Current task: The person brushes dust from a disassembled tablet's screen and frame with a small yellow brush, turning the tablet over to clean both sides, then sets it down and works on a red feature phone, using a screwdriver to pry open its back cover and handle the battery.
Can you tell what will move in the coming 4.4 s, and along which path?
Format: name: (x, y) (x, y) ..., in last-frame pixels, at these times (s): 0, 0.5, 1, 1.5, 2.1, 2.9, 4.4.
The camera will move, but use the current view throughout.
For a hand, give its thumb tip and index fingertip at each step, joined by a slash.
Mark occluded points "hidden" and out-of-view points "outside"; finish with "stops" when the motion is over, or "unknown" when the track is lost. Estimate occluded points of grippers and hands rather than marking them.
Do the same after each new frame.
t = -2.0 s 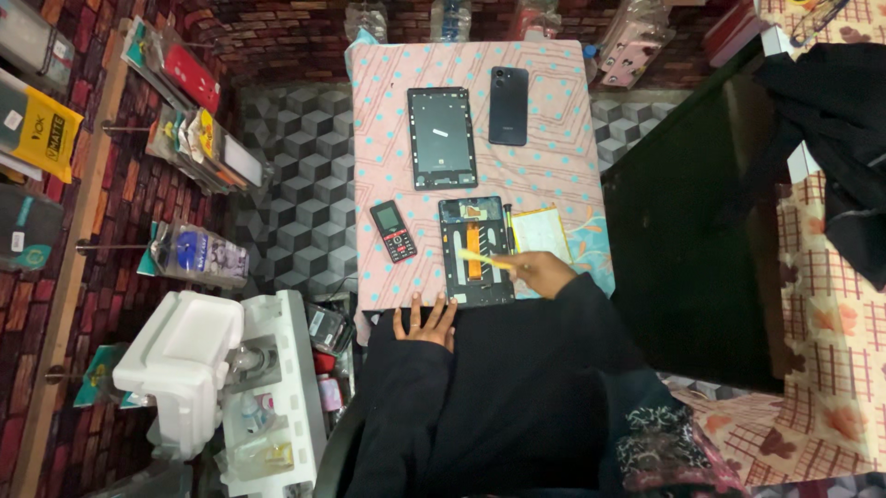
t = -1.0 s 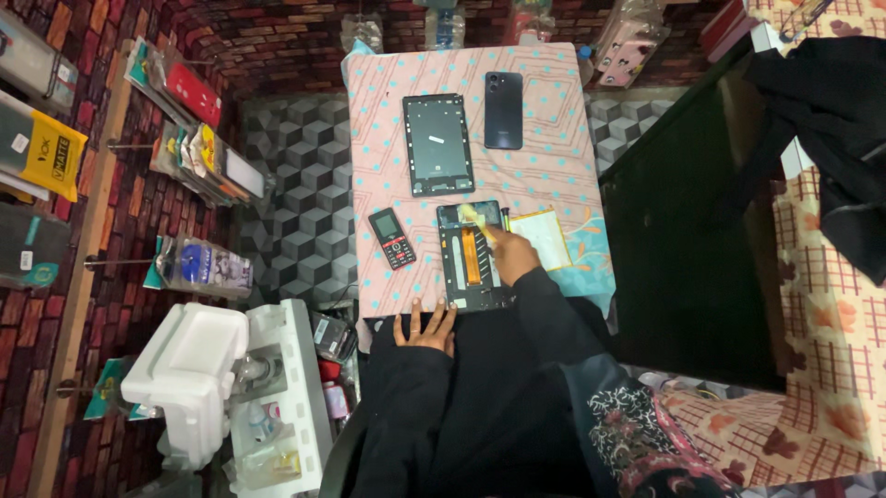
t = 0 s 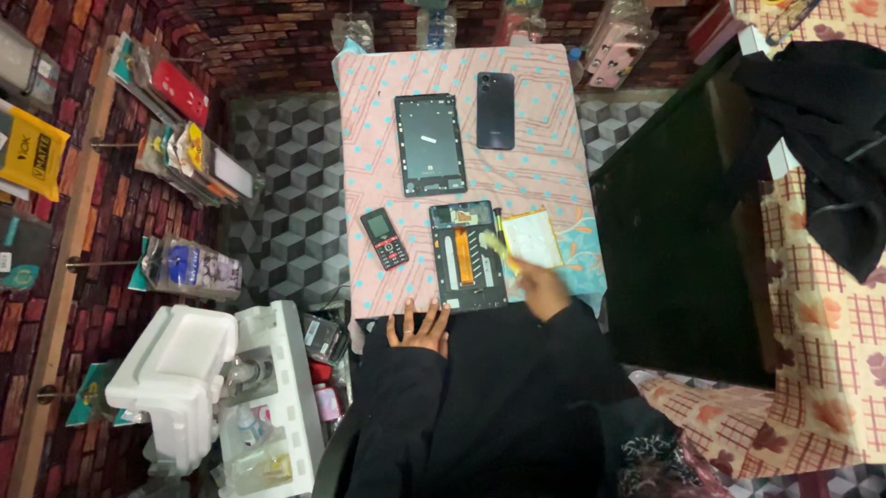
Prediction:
yellow toothbrush: (505, 256) (553, 236) (571, 245) (597, 285) (527, 347) (495, 428) (466, 379)
white tablet battery with yellow edges: (532, 241) (529, 243) (545, 254) (550, 293) (482, 373) (454, 353) (464, 356)
left hand: (444, 335)/(445, 305) (442, 336)/(442, 306) (440, 339)/(438, 305) (452, 362)/(436, 323) (472, 382)/(479, 357) (413, 356)/(459, 336) (418, 352)/(458, 338)
right hand: (516, 275)/(507, 252) (525, 267)/(562, 243) (539, 274)/(565, 258) (561, 312)/(573, 291) (503, 402)/(502, 363) (511, 439)/(508, 439) (486, 399)/(482, 400)

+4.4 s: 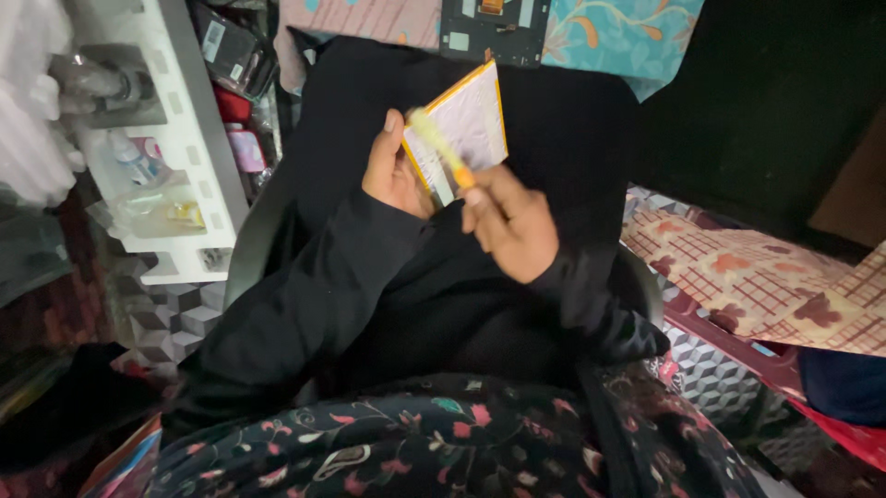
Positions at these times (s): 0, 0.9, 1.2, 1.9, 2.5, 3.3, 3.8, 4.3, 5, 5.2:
yellow toothbrush: (451, 162) (479, 181) (473, 196) (437, 162) (528, 129) (503, 141) (509, 123) (455, 144) (486, 160) (489, 154)
white tablet battery with yellow edges: (461, 131) (449, 148) (445, 119) (445, 121) (427, 109) (448, 122) (445, 115) (445, 117) (435, 112) (433, 110)
left hand: (387, 110)/(447, 102) (357, 109)/(429, 104) (356, 100)/(445, 80) (370, 99)/(443, 85) (354, 93)/(424, 81) (403, 116)/(444, 61) (392, 93)/(436, 48) (375, 77)/(442, 63) (372, 78)/(432, 68) (368, 75)/(434, 73)
right hand: (474, 194)/(465, 193) (492, 211)/(483, 211) (489, 216)/(481, 213) (453, 191)/(445, 189) (510, 156)/(505, 156) (482, 174)/(490, 143) (527, 156)/(518, 144) (479, 166)/(481, 159) (503, 183)/(503, 185) (508, 176)/(506, 183)

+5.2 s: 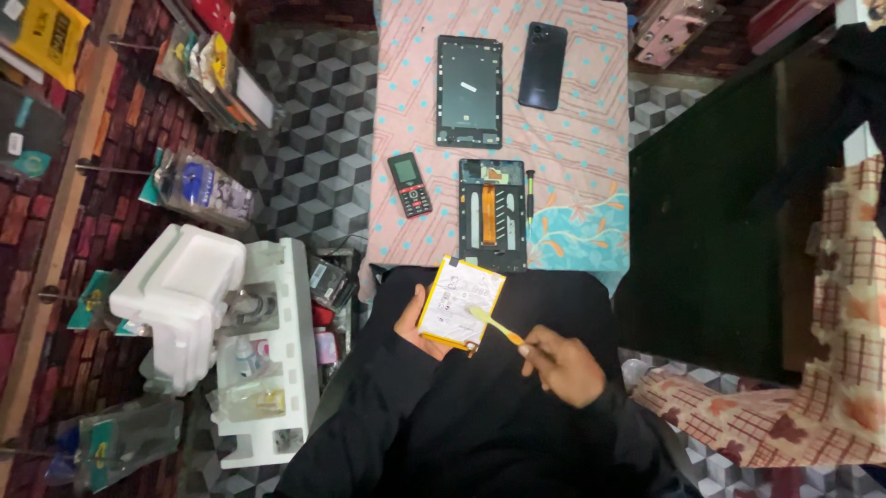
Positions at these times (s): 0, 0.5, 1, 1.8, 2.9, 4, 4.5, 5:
yellow toothbrush: (505, 332) (509, 287) (548, 264) (526, 215) (470, 260) (469, 257) (481, 250) (485, 250)
white tablet battery with yellow edges: (461, 304) (486, 344) (502, 290) (494, 222) stops
left hand: (416, 286)/(460, 281) (449, 300)/(490, 313) (421, 292)/(453, 296) (451, 311)/(472, 318) (455, 313)/(473, 317) unknown
right hand: (522, 348)/(522, 355) (506, 315)/(513, 297) (536, 293)/(531, 291) (513, 231)/(529, 235) (496, 265)/(489, 239) (489, 261)/(485, 246) (511, 250)/(491, 242) (519, 255)/(494, 246)

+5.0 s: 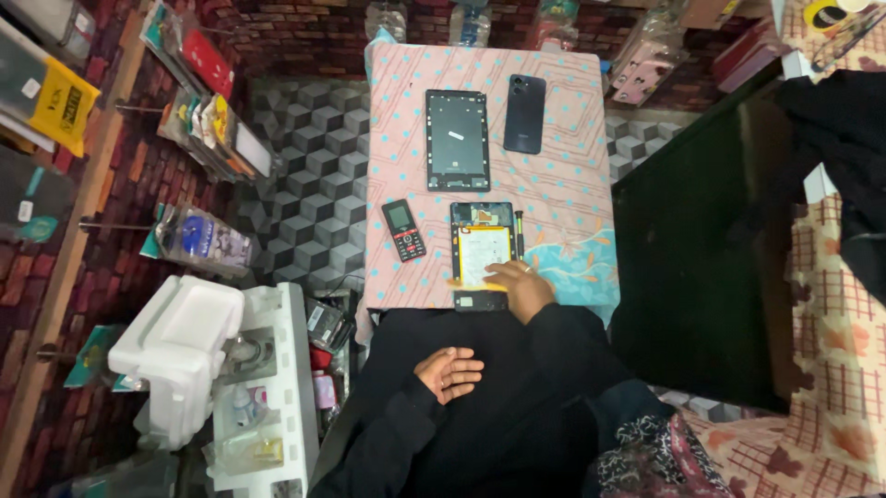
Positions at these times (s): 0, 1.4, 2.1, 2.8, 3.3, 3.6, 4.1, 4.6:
yellow toothbrush: (479, 286) (539, 214) (537, 209) (512, 232) (495, 221) (484, 227) (485, 314) (528, 319)
right hand: (513, 290)/(488, 282) (532, 237)/(530, 219) (515, 242)/(523, 215) (525, 251)/(518, 229) (506, 245)/(498, 224) (502, 248)/(488, 228) (509, 344)/(498, 320) (536, 351)/(537, 329)

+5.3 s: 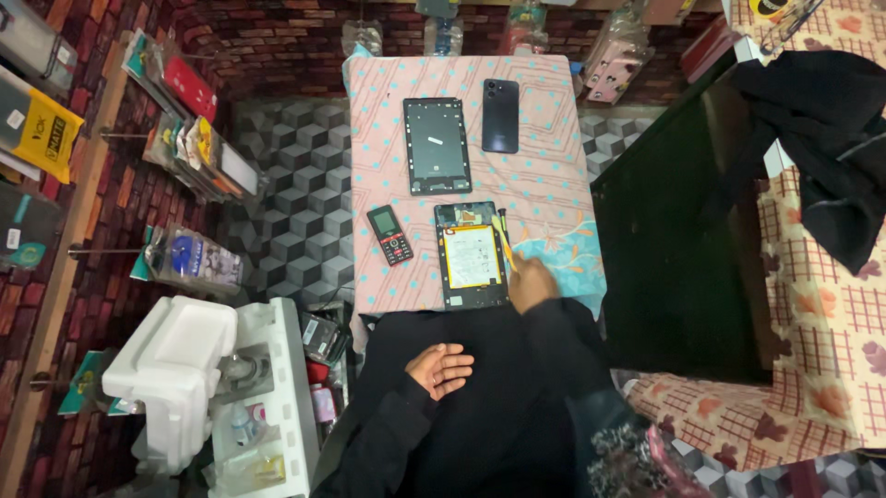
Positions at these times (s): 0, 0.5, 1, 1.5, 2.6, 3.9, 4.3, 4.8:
yellow toothbrush: (505, 245) (480, 229) (514, 291) (462, 329) (528, 236) (529, 228) (549, 220) (631, 236)
left hand: (442, 345)/(460, 348) (442, 346)/(459, 347) (445, 344)/(462, 345) (444, 338)/(450, 333) (483, 311)/(472, 270) (482, 318)/(476, 270) (469, 315)/(460, 270) (391, 262)/(350, 242)
right hand: (514, 271)/(511, 252) (482, 253)/(482, 235) (525, 323)/(525, 302) (469, 365)/(471, 338) (528, 258)/(535, 241) (528, 253)/(536, 234) (544, 244)/(552, 228) (603, 244)/(602, 243)

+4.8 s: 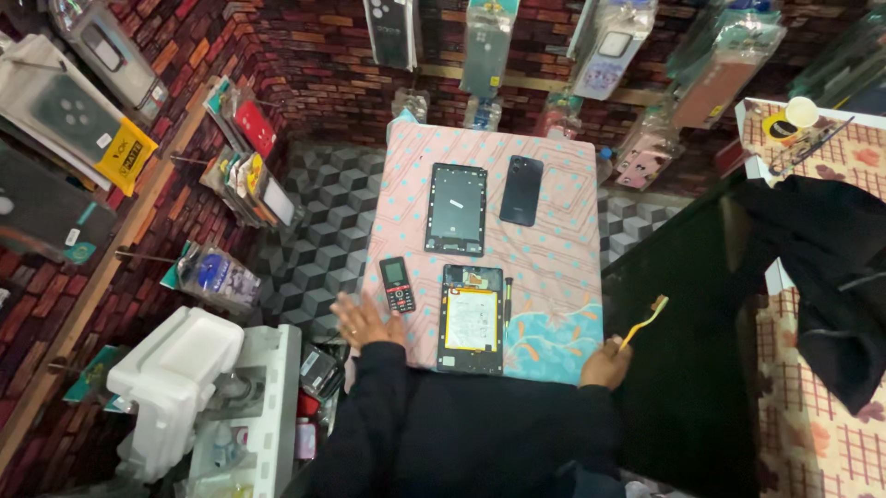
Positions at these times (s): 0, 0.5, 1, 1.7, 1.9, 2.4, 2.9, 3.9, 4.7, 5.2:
yellow toothbrush: (641, 325) (617, 327) (613, 319) (606, 325) (605, 327) (591, 331) (532, 333) (530, 328) (505, 342) (491, 344)
dark tablet back cover: (457, 209) (457, 209) (457, 209) (457, 209) (457, 209) (457, 209) (457, 209) (445, 218) (425, 359) (421, 360)
left hand: (397, 310)/(362, 284) (373, 304)/(353, 301) (379, 299)/(373, 307) (385, 311)/(373, 315) (384, 307)/(372, 314) (382, 312)/(342, 295) (426, 295)/(420, 263) (408, 214)/(403, 203) (402, 398)/(391, 368) (374, 376)/(387, 367)
right hand: (611, 329)/(611, 327) (602, 329)/(601, 338) (604, 332)/(611, 343) (597, 340)/(605, 349) (598, 339)/(607, 349) (586, 350)/(595, 350) (533, 360)/(542, 355) (528, 350)/(536, 343) (522, 362)/(518, 356) (508, 367)/(510, 362)

